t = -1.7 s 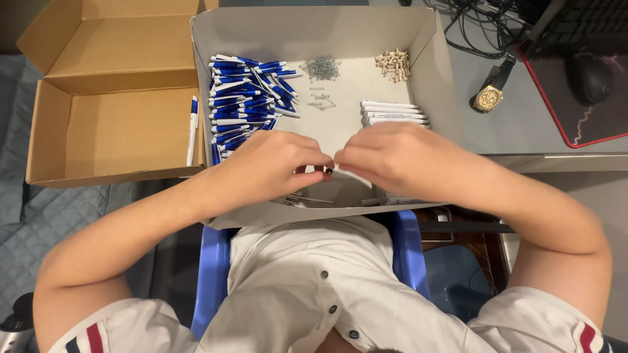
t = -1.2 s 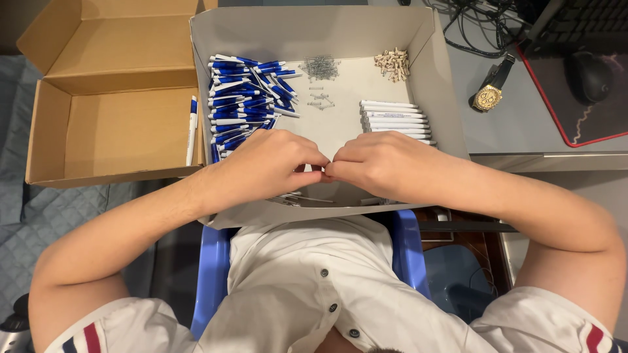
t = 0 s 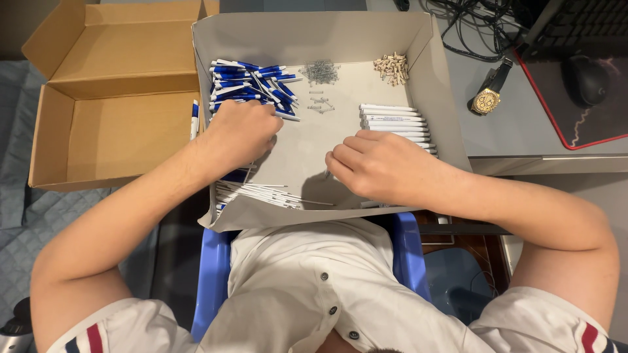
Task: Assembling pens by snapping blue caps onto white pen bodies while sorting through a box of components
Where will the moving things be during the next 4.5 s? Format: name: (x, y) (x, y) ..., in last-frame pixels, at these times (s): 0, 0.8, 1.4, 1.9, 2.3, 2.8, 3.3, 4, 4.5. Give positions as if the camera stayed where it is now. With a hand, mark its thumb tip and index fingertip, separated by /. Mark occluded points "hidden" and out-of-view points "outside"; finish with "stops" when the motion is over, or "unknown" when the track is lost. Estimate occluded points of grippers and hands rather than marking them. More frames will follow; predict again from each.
white pen barrel: (328, 174) hidden hidden hidden hidden hidden (390, 164) (375, 169) (372, 167)
blue pen cap with white clip: hidden hidden hidden hidden hidden (370, 176) (330, 161) (328, 171) (323, 168)
left hand: (264, 143)/(266, 132) (265, 147)/(267, 145) (358, 160)/(371, 159) (459, 216)/(470, 225) (446, 168)/(497, 172) (336, 168)/(357, 170) (327, 174)/(335, 157) (335, 182)/(338, 167) (335, 185)/(326, 167)
right hand: (339, 158)/(350, 167) (327, 170)/(320, 168) (348, 9)/(336, 14) (273, 5)/(269, 14) unknown

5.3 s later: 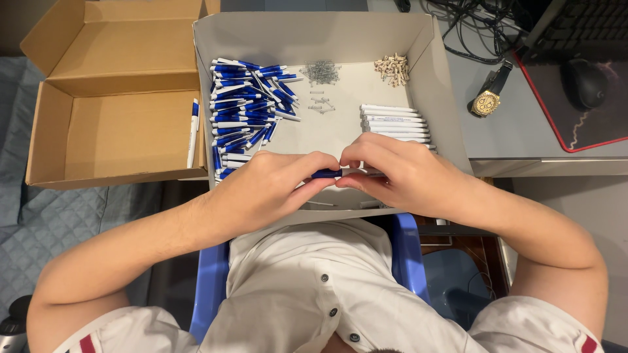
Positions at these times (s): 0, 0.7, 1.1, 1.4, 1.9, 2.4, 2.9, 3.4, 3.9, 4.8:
white pen barrel: (369, 173) (367, 175) (371, 176) (361, 163) (356, 169) (364, 174) (366, 176) (359, 169) (360, 169) (365, 182)
blue pen cap with white clip: (324, 174) (333, 177) (334, 176) (297, 166) (293, 177) (297, 181) (301, 182) (291, 179) (295, 180) (303, 189)
left hand: (326, 181)/(334, 172) (328, 184)/(341, 179) (329, 178)/(341, 176) (308, 172)/(312, 162) (304, 183)/(309, 164) (314, 187)/(314, 175) (315, 185)/(320, 177) (305, 178)/(311, 177) (311, 183)/(319, 172) (320, 193)/(327, 180)
right hand: (344, 173)/(340, 165) (344, 175)/(343, 171) (347, 178)/(351, 167) (381, 180)/(378, 160) (388, 164)/(381, 160) (399, 163)/(389, 181) (416, 156)/(413, 198) (391, 166)/(389, 155) (390, 164)/(385, 158) (406, 168)/(412, 206)

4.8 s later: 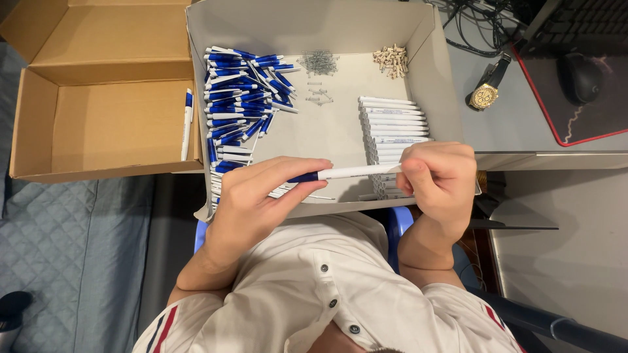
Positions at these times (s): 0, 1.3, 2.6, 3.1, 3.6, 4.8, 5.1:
white pen barrel: (367, 171) (365, 166) (366, 173) (369, 173) (365, 165) (362, 169) (346, 165)
blue pen cap with white clip: (303, 177) (301, 175) (302, 176) (303, 176) (299, 171) (297, 172) (280, 169)
left hand: (321, 182)/(329, 168) (319, 178)/(327, 162) (323, 182)/(330, 165) (322, 181)/(325, 163) (311, 173)/(319, 160) (309, 176)/(314, 164) (289, 173)/(285, 161)
right hand: (410, 155)/(413, 196) (400, 157)/(393, 170) (398, 166)/(399, 191) (400, 170)/(395, 188) (387, 160)/(384, 155) (386, 163)/(384, 176) (372, 165)/(364, 163)

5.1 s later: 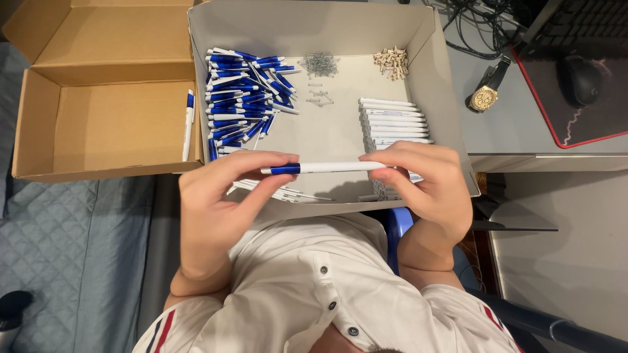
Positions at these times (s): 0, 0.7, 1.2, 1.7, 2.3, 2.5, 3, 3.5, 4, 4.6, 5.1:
white pen barrel: (348, 167) (340, 157) (322, 165) (84, 131) (125, 87) (147, 84) (181, 109) (182, 108) hidden hidden (192, 121)
blue pen cap with white clip: (283, 170) (278, 151) (253, 157) (2, 68) (120, 59) (146, 63) (185, 92) (183, 92) hidden hidden (190, 94)
left hand: (292, 174)/(288, 162) (281, 156)/(267, 128) (257, 160)/(246, 140) (19, 82)/(4, 71) (127, 77)/(101, 35) (150, 79)/(143, 73) (187, 115)/(193, 103) (194, 114)/(192, 103) (194, 113)/(194, 91) (200, 88)/(212, 83) (263, 172)/(265, 171)
right hand: (373, 166)/(365, 164) (375, 161)/(364, 160) (369, 169)/(354, 160) (367, 168)/(354, 162) (365, 169)/(353, 166) (364, 170)/(352, 168) (361, 172)/(350, 171) (360, 173)/(347, 173) (360, 172)/(347, 174) (404, 157)/(387, 166) (371, 139)/(371, 142)

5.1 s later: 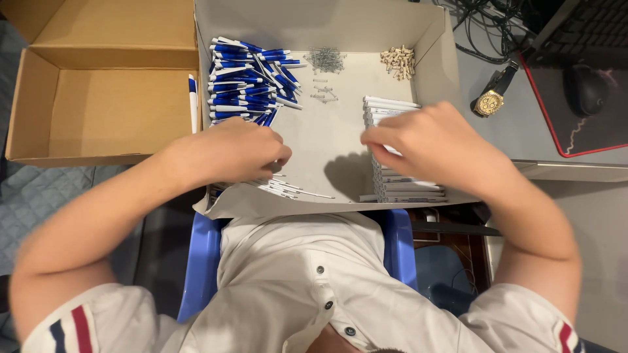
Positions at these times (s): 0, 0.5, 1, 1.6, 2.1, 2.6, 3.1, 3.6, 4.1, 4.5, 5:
thin white ink refill: hidden hidden (277, 185) (282, 178) (295, 168) (295, 165) (294, 167) (293, 169) stops
left hand: (263, 168)/(266, 167) (266, 188)/(268, 183) (265, 183)/(267, 182) (275, 176)/(275, 177) (290, 169)/(293, 168) (291, 167)/(294, 165) (288, 169)/(293, 167) (286, 171)/(291, 168) (284, 171)/(289, 169) stops
right hand: (376, 140)/(375, 143) (342, 113)/(340, 105) (334, 108)/(334, 105) (332, 101)/(334, 101) (334, 99)/(337, 98) (334, 95)/(337, 98) (334, 97)/(335, 100) (335, 97)/(337, 99) (338, 99)/(337, 100) (342, 99)/(338, 94) (342, 92)/(339, 86)

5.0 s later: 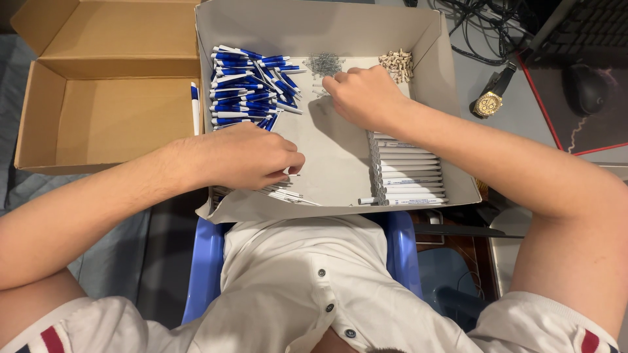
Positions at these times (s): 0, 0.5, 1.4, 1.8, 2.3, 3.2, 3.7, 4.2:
thin white ink refill: (289, 176) (295, 167) (294, 173) (310, 154) (327, 168) (323, 174) (320, 177) (314, 174)
small metal spring: hidden hidden hidden hidden (340, 167) (333, 174) (329, 177) (323, 174)
left hand: (282, 176)/(287, 174) (290, 167)/(286, 163) (283, 171)/(288, 170) (301, 153)/(297, 152) (314, 166)/(309, 168) (321, 172)/(323, 178) (310, 172)/(296, 177) (307, 170)/(288, 173)
right hand: (341, 96)/(337, 90) (339, 91)/(338, 88) (331, 118)/(329, 119) (343, 135)/(329, 134) (353, 166)/(351, 170) (343, 187)/(346, 179) (365, 111)/(369, 112) (387, 98)/(385, 97)

